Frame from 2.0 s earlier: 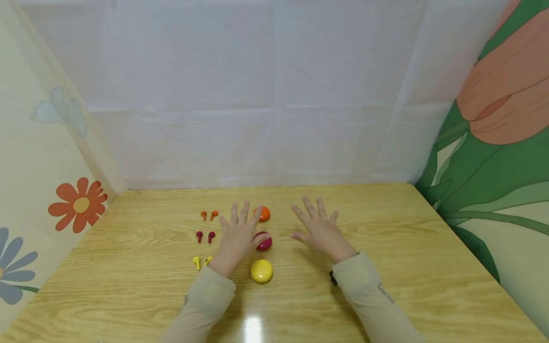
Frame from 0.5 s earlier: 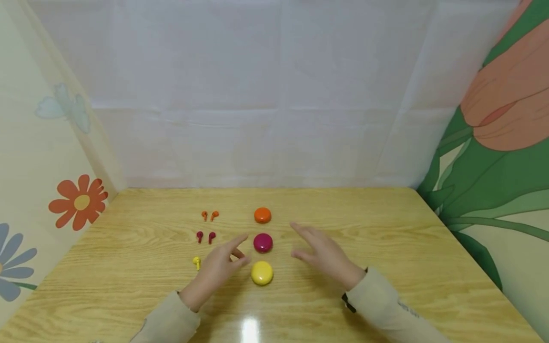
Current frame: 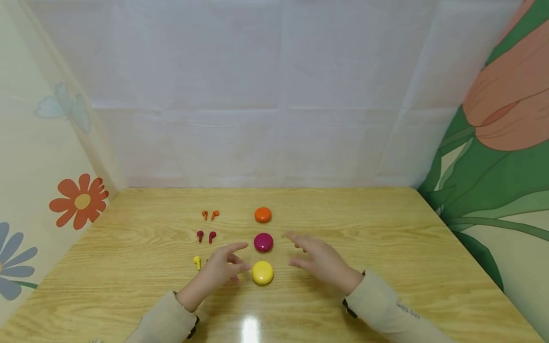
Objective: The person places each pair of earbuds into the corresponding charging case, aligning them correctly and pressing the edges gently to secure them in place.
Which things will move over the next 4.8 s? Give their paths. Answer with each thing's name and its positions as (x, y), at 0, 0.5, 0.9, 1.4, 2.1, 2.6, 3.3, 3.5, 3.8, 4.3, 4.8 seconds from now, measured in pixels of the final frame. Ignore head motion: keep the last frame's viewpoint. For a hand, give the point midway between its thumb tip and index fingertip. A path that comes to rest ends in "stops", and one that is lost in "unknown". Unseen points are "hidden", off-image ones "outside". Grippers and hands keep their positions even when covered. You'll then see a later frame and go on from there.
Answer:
yellow charging case: (262, 272) (262, 272) (262, 272) (262, 272) (262, 272) (262, 273) (263, 274) (263, 273) (263, 270) (263, 261) (264, 253)
left hand: (252, 257) (254, 265) (255, 269) (257, 273) (258, 274) (258, 276) (261, 278) (261, 277) (263, 273) (262, 263) (261, 256)
right hand: (292, 250) (287, 258) (282, 263) (278, 268) (273, 274) (271, 276) (268, 281) (269, 280) (270, 276) (269, 264) (273, 258)

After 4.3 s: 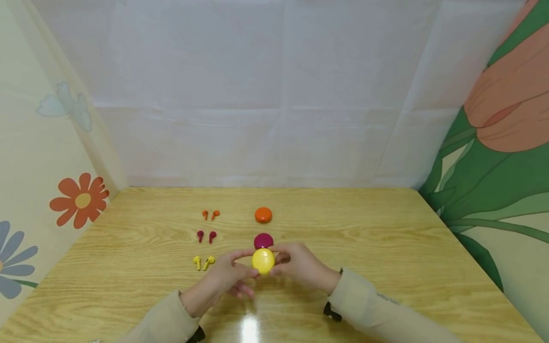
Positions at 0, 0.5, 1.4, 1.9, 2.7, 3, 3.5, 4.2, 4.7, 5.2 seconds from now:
yellow charging case: (263, 261) (264, 253) (266, 244) (267, 241) (267, 237) (267, 240) stops
left hand: (262, 264) (261, 256) (264, 247) (264, 243) (266, 235) (267, 235) stops
right hand: (269, 264) (273, 258) (273, 248) (273, 243) (273, 240) (272, 242) (272, 243) (269, 248) stops

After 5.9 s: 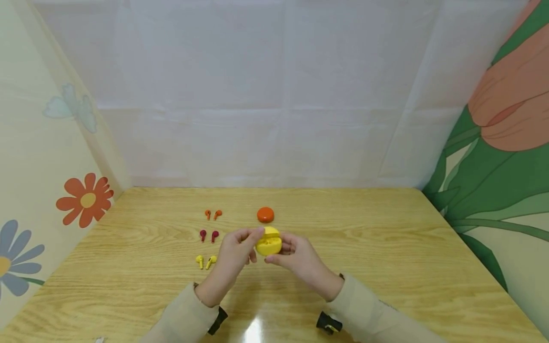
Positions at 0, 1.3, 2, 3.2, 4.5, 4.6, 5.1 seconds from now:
left hand: (269, 234) (242, 241) (224, 247) (203, 260) (204, 268) stops

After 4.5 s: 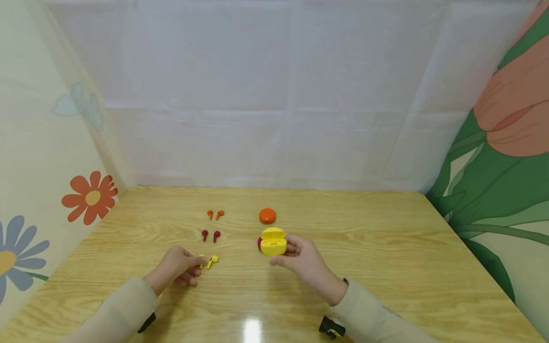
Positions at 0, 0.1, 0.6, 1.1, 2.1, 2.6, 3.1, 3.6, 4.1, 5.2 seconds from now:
yellow earbud: (202, 259) (203, 259) (203, 257) (200, 250) (217, 240) (224, 238) (232, 236) (239, 234) (244, 234) (258, 231)
left hand: (205, 267) (206, 268) (206, 268) (204, 259) (221, 249) (230, 246) (238, 245) (245, 243) (252, 243) (267, 238)

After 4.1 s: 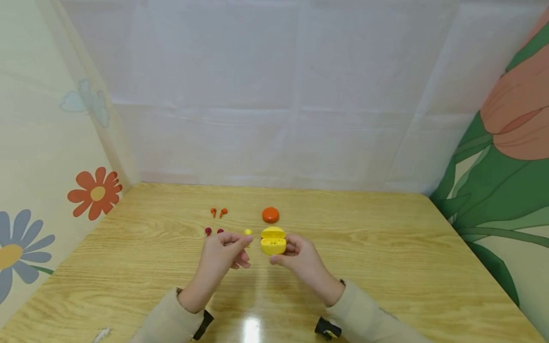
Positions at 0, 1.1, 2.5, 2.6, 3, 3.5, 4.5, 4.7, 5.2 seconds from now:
yellow earbud: (248, 232) (262, 229) (268, 236) stops
left hand: (256, 241) (271, 237) (263, 241) (259, 242) (249, 247) (236, 248) (221, 253) (220, 253) (215, 256)

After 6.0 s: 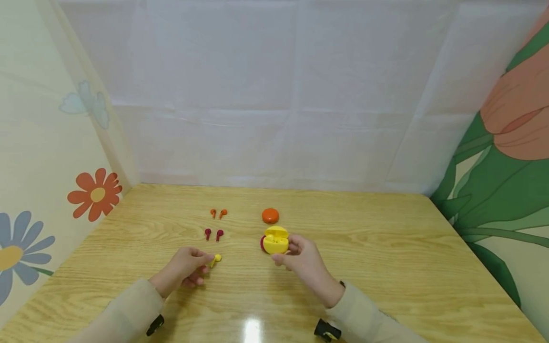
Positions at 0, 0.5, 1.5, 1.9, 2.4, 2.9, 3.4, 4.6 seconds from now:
yellow earbud: (217, 258) (217, 257) (216, 253) (220, 248) (221, 247) (223, 246) (230, 244) (243, 243)
left hand: (214, 262) (217, 265) (218, 260) (220, 256) (222, 255) (225, 252) (231, 250) (245, 249)

